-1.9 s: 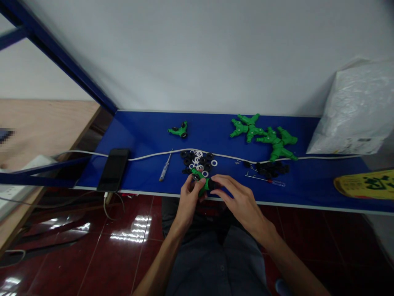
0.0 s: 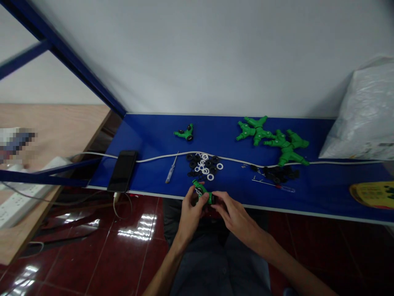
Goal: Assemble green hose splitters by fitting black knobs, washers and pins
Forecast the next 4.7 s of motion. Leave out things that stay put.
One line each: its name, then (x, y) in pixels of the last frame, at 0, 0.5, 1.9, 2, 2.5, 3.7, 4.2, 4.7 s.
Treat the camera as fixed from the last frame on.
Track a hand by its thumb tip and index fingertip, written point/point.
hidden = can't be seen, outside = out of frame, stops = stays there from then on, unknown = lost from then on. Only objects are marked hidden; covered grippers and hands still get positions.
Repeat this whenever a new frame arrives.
green hose splitter: (203, 192) (198, 193) (194, 188) (194, 189) (203, 181) (210, 178) (211, 179) (218, 174)
black threaded collar: (214, 199) (208, 200) (200, 184) (200, 184) (210, 191) (211, 188) (213, 189) (228, 179)
left hand: (209, 192)/(205, 184) (202, 194)/(197, 184) (193, 181)/(197, 178) (194, 182)/(199, 182) (210, 187)/(211, 184) (214, 190)/(215, 176) (217, 193)/(215, 178) (215, 190)/(209, 173)
right hand: (214, 205)/(211, 196) (209, 196)/(209, 199) (202, 195)/(196, 185) (203, 198)/(197, 187) (215, 191)/(213, 186) (217, 196)/(214, 184) (219, 201)/(218, 187) (226, 186)/(230, 175)

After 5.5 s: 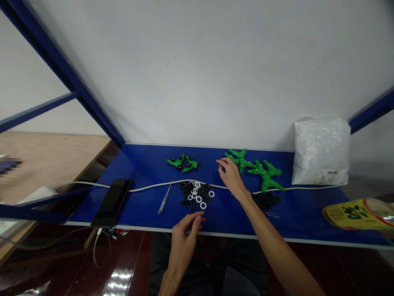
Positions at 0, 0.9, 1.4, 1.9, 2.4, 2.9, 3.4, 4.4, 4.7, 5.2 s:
green hose splitter: (232, 159) (229, 205) (230, 206) (232, 208) (227, 210) (225, 210) (225, 213) (225, 215) stops
black valve knob: hidden hidden hidden (259, 198) (268, 205) (242, 204) (236, 205) (227, 208) stops
left hand: (201, 216)/(205, 213) (220, 209)/(222, 205) (215, 205)/(215, 199) (234, 215)/(231, 197) (230, 219)/(228, 201) (227, 218)/(226, 201) (226, 220)/(227, 206) (227, 222)/(226, 208) (226, 223)/(226, 208) (231, 220)/(224, 202)
right hand: (218, 167)/(213, 164) (233, 225)/(225, 214) (242, 197)/(238, 192) (264, 198)/(255, 191) (271, 206)/(264, 198) (246, 204)/(242, 202) (231, 209)/(223, 204) (244, 198)/(236, 195) (235, 196)/(230, 196) (237, 197)/(233, 199)

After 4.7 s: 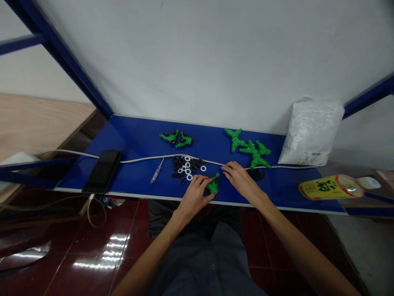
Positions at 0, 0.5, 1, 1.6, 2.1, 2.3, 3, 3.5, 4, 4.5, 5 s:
red-collared screwdriver: (256, 185) (256, 185) (256, 185) (256, 185) (256, 185) (256, 185) (247, 184) (240, 183) (236, 180) hidden hidden
left hand: (214, 193)/(215, 180) (218, 190)/(214, 174) (216, 184)/(217, 178) (215, 184)/(215, 178) (215, 184)/(216, 181) (216, 185)/(217, 180) (217, 183)/(219, 181) stops
right hand: (224, 171)/(219, 171) (226, 171)/(222, 173) (218, 180)/(218, 181) (228, 187)/(212, 185) (224, 191)/(211, 182) (221, 189)/(211, 180) (251, 188)/(248, 185) (243, 186)/(238, 182) (241, 185)/(232, 180) (230, 178)/(219, 173) (229, 177)/(215, 172)

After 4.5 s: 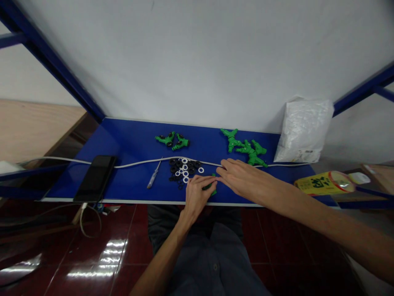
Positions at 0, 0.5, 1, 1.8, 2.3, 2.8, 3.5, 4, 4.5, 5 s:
right hand: (229, 180)/(217, 176) (227, 179)/(213, 175) (234, 181)/(216, 174) (239, 183)/(218, 176) (224, 175)/(216, 173) (222, 177)/(214, 175) (222, 176)/(213, 174) (222, 178)/(206, 173) (220, 173)/(214, 172) (220, 174)/(211, 173)

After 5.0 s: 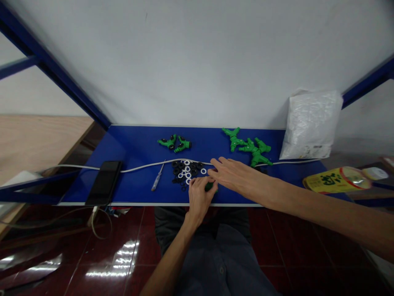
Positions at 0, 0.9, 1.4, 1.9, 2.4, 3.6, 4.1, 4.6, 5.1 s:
green hose splitter: (209, 187) (210, 186) (210, 185) (215, 184) (217, 184) (217, 184) (213, 187) (212, 189) (215, 188)
red-collared screwdriver: hidden hidden hidden (258, 182) (247, 178) (247, 191) (218, 178) (212, 183) (214, 180)
left hand: (214, 183)/(215, 183) (214, 183)/(215, 182) (215, 183)/(216, 182) (217, 180)/(220, 178) (210, 183)/(212, 181) (220, 191)/(223, 192) (217, 196)/(207, 175) (214, 194)/(209, 176) (216, 194)/(210, 178)
right hand: (222, 174)/(213, 174) (224, 178)/(210, 175) (226, 175)/(220, 174) (258, 185)/(256, 189) (243, 177)/(241, 174) (224, 194)/(224, 189) (213, 182)/(211, 180) (209, 182)/(207, 184) (212, 182)/(210, 185)

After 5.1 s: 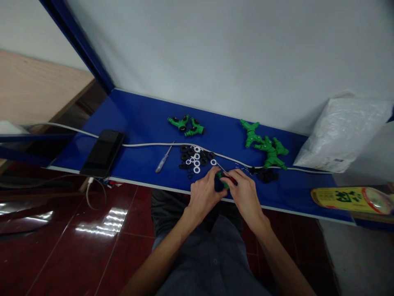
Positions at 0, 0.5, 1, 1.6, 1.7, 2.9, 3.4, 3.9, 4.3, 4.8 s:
red-collared screwdriver: (226, 173) (228, 174) (254, 177) (243, 174) (246, 173) (234, 172) (233, 169) (232, 170) (234, 172) (252, 179)
left hand: (223, 188)/(220, 170) (224, 187)/(221, 170) (224, 189)/(221, 171) (224, 184)/(227, 173) (224, 182)/(228, 174) (224, 182)/(227, 177) stops
right hand: (223, 176)/(220, 178) (225, 179)/(225, 172) (248, 176)/(246, 176) (245, 176)/(241, 177) (246, 176)/(244, 176) (224, 176)/(225, 179) (225, 176)/(225, 180) (225, 177)/(226, 180) (226, 176)/(226, 180) (251, 184)/(246, 178)

